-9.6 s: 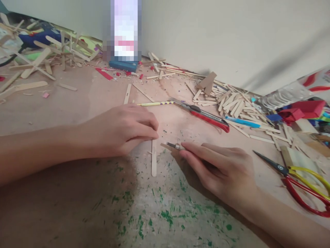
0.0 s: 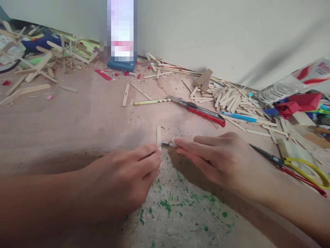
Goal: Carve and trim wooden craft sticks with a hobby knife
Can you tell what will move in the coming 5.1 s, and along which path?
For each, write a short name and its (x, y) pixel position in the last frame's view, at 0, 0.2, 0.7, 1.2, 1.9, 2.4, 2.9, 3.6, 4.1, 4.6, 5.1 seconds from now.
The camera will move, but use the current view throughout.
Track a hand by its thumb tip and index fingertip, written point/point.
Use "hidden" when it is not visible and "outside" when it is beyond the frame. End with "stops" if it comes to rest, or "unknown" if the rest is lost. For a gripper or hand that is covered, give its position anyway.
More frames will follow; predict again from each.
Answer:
wooden craft stick: (159, 141) (160, 142) (160, 142) (162, 144) (162, 143) (162, 145) (155, 148) (144, 153) (144, 153) (145, 154) (146, 154)
hobby knife with a narrow blade: (184, 130) (187, 126) (175, 145) (176, 139) (177, 146) (174, 140) (174, 142) (163, 151) (160, 152) (159, 152) (162, 149)

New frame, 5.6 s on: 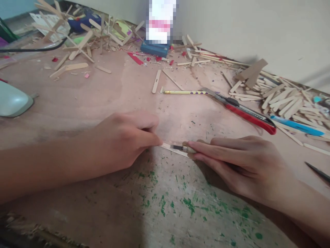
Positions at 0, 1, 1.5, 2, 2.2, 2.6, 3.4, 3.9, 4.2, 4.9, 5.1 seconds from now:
wooden craft stick: (171, 148) (175, 150) (175, 153) stops
hobby knife with a narrow blade: (189, 149) (198, 152) (196, 153) (194, 153) (193, 153) (194, 154) (198, 153) (193, 153) (193, 153) (193, 156) (192, 155)
left hand: (146, 133)/(151, 151) (155, 139)/(152, 158) (152, 141)/(153, 158) (142, 142)/(151, 160) (143, 142)/(164, 161) (146, 137)/(155, 160) (146, 138)/(161, 159) (145, 136)/(152, 160) (143, 138)/(148, 161) (146, 138)/(156, 159) (147, 138)/(157, 158)
right hand: (195, 153)/(180, 146) (205, 156)/(190, 152) unknown

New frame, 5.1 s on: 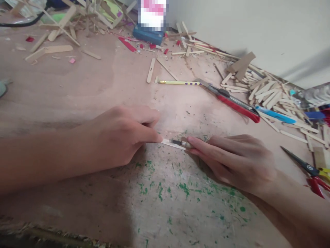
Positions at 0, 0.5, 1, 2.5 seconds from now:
left hand: (143, 129)/(154, 150) (142, 128)/(155, 150) (144, 129)/(151, 151) (143, 131)/(147, 151)
right hand: (192, 147)/(186, 142) (193, 146)/(186, 139) (193, 152)/(182, 152) (193, 150)/(182, 143)

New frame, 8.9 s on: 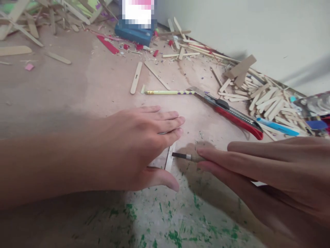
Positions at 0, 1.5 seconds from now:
left hand: (178, 189)/(186, 140) (175, 177)/(186, 129)
right hand: (208, 165)/(194, 169) (207, 178)/(204, 177)

